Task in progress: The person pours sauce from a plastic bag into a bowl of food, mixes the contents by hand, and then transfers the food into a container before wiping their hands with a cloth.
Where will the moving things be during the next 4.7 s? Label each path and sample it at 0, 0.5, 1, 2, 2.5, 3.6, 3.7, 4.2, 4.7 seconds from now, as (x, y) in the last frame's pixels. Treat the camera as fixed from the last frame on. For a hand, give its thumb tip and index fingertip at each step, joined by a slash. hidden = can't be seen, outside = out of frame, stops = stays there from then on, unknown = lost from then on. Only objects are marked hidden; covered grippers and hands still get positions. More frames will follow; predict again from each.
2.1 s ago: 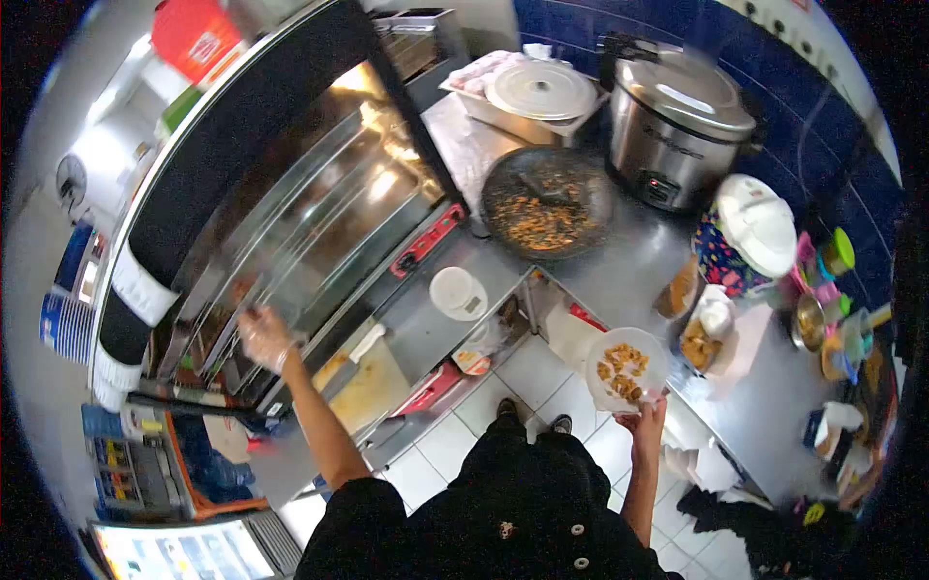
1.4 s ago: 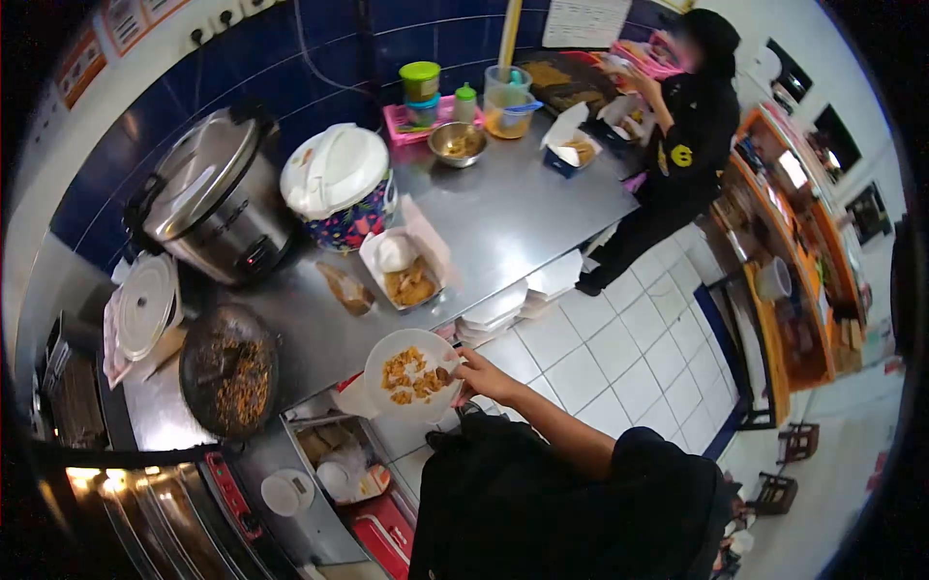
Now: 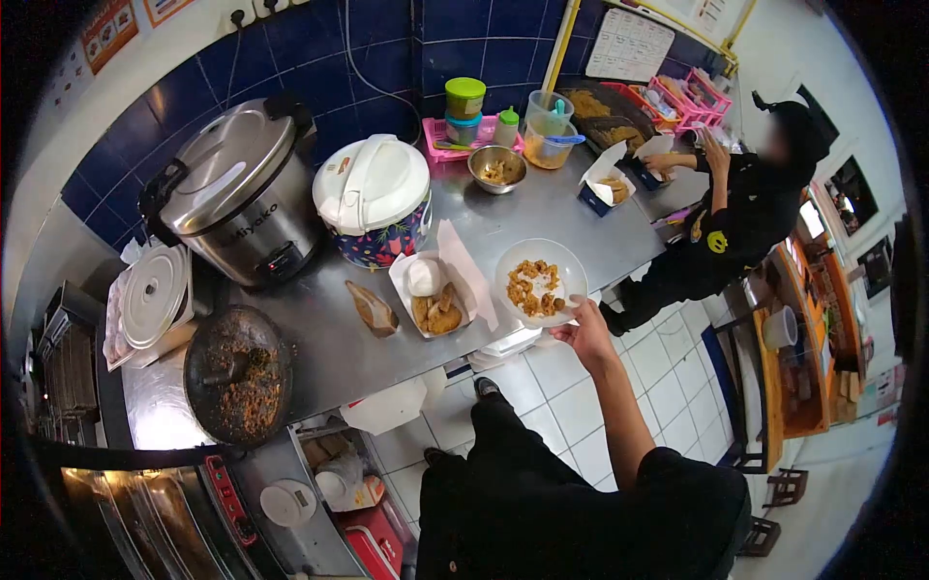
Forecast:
translucent plastic bowl: (540, 283) (546, 182) (502, 146) (572, 152) (578, 158) (533, 140) (526, 155) (499, 172) (347, 391)
steel mixing bowl: (496, 168) (496, 168) (496, 168) (499, 163) (523, 137) (504, 212) (518, 233) (525, 257) (524, 258)
left hand: (283, 522)/(273, 525) (340, 471)/(326, 480) (394, 435)/(380, 452) (503, 172)/(501, 176) (540, 113)/(536, 112) (491, 220)/(480, 216) (502, 237)/(489, 238) (535, 273)/(506, 272) (334, 433)/(323, 420)
right hand: (577, 305)/(572, 297) (570, 198)/(574, 192) (526, 150)/(530, 136) (600, 166)/(596, 155) (605, 174)/(601, 163) (560, 153)/(560, 134) (553, 160)/(552, 148) (529, 175)/(522, 164) (379, 325)/(364, 290)

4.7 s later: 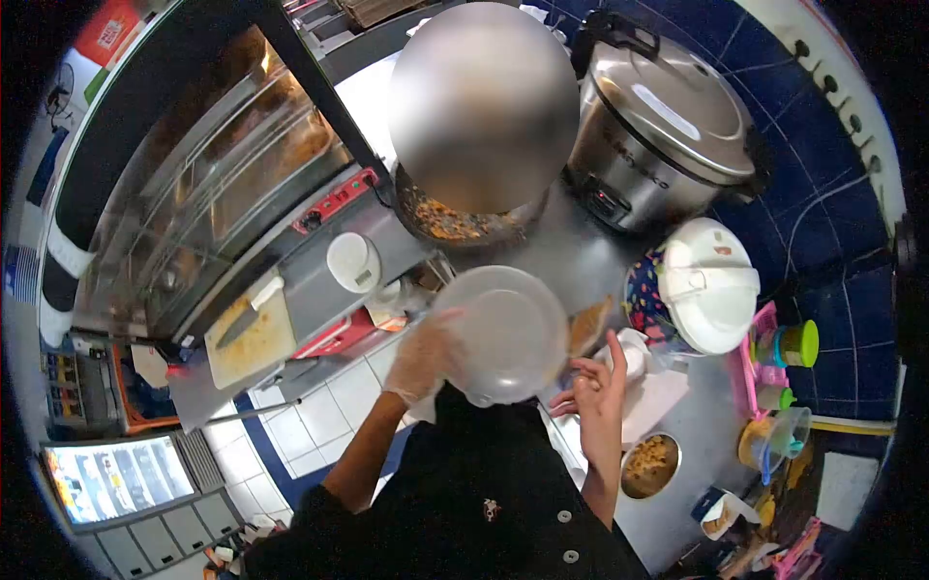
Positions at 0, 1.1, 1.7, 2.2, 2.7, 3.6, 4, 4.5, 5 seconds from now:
translucent plastic bowl: (499, 333) (352, 255) stops
plastic bag of brown sauce: (588, 326) (631, 444) (636, 525) (643, 518) (648, 514) (649, 515) (651, 514) (654, 515) (660, 517)
left hand: (451, 334)/(460, 312) (590, 443)/(619, 387) (644, 530)/(646, 521) (654, 520)/(653, 513) (658, 514)/(660, 511) (663, 514)/(663, 510) (662, 514)/(663, 510) (666, 516)/(665, 510) (672, 518)/(671, 511)
right hand: (584, 376)/(615, 338) (666, 477)/(654, 484) (676, 511)/(666, 519) (682, 494)/(674, 500) (687, 485)/(682, 490) (691, 484)/(686, 490) (692, 485)/(686, 492) (698, 489)/(693, 493) (707, 492)/(702, 495)

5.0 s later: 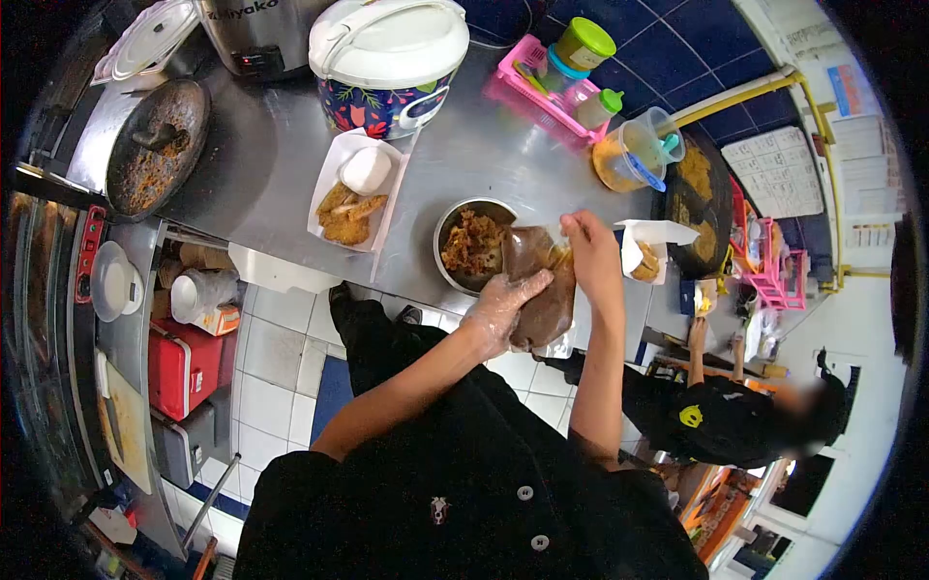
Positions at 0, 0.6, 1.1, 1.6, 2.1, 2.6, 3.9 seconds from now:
right hand: (566, 217)/(569, 228) (550, 232)/(553, 240) (573, 233)/(575, 241) (560, 223)/(559, 230) (574, 232)/(576, 240) (557, 233)/(561, 242) (571, 248)/(568, 257)

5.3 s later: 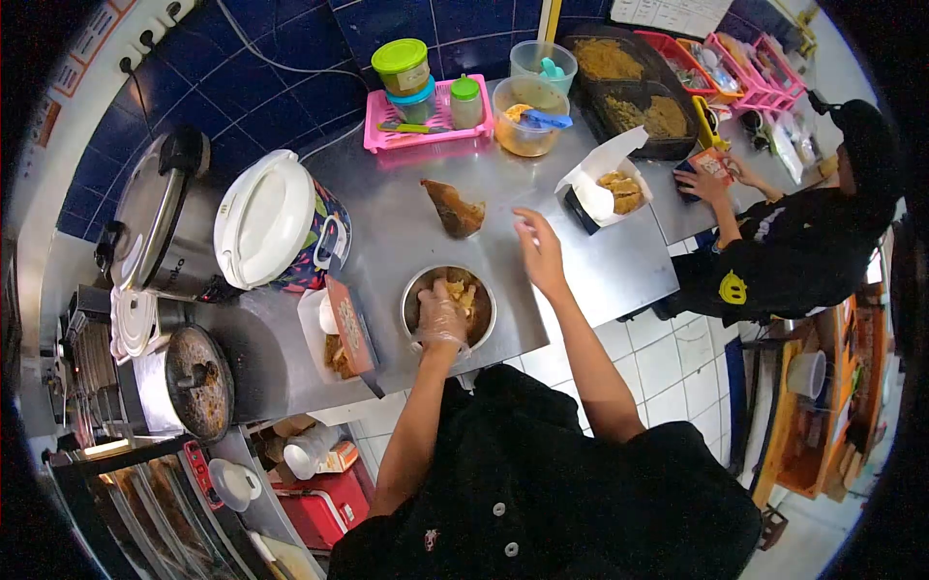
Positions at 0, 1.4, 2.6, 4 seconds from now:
left hand: (458, 308)/(438, 279) (462, 300)/(458, 292) (462, 308)/(460, 294) (453, 311)/(436, 294)
right hand: (519, 226)/(518, 212) (548, 274)/(546, 270) stops

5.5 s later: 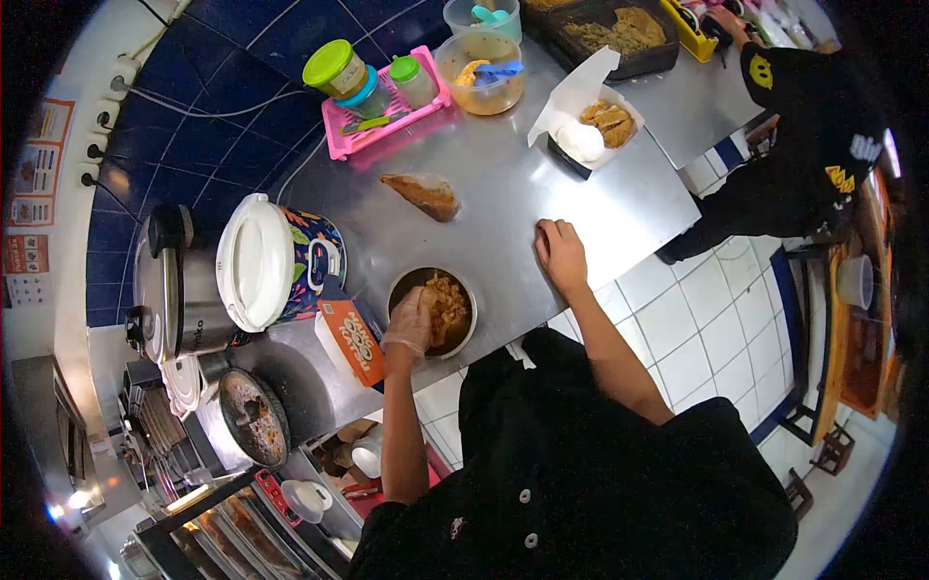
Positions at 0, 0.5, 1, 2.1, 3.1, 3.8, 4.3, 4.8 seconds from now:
left hand: (429, 304)/(417, 284) (440, 308)/(432, 293) (421, 304)/(416, 288) (280, 472)/(371, 409) (426, 302)/(416, 299) (437, 303)/(424, 299) (454, 325)/(440, 294) (452, 325)/(445, 295)

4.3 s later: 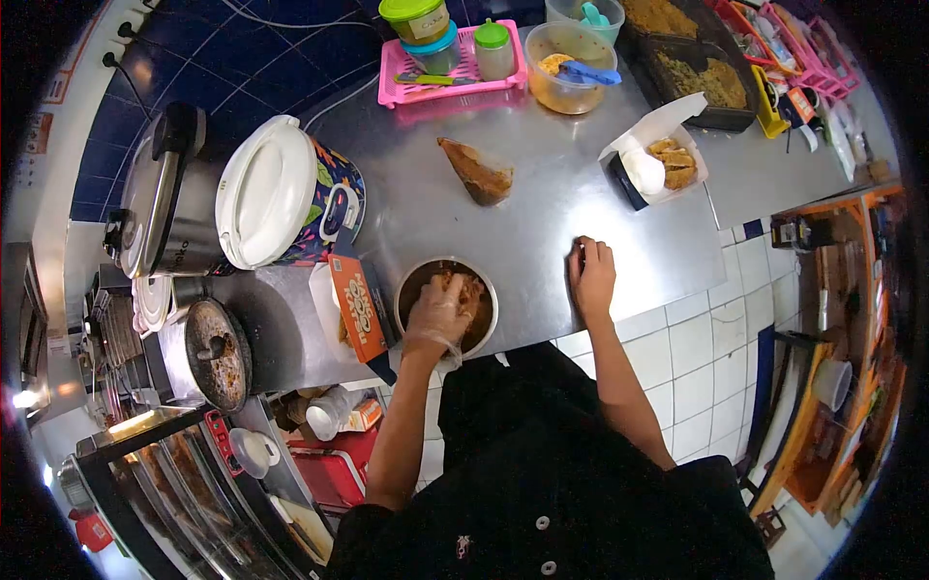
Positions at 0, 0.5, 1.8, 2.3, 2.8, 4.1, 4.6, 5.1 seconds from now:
left hand: (465, 317)/(459, 281) (466, 317)/(467, 284) (446, 295)/(439, 280) (424, 246)/(413, 237) (456, 208)/(436, 202) (464, 291)/(454, 264) (436, 280)/(439, 258) (474, 286)/(462, 258)

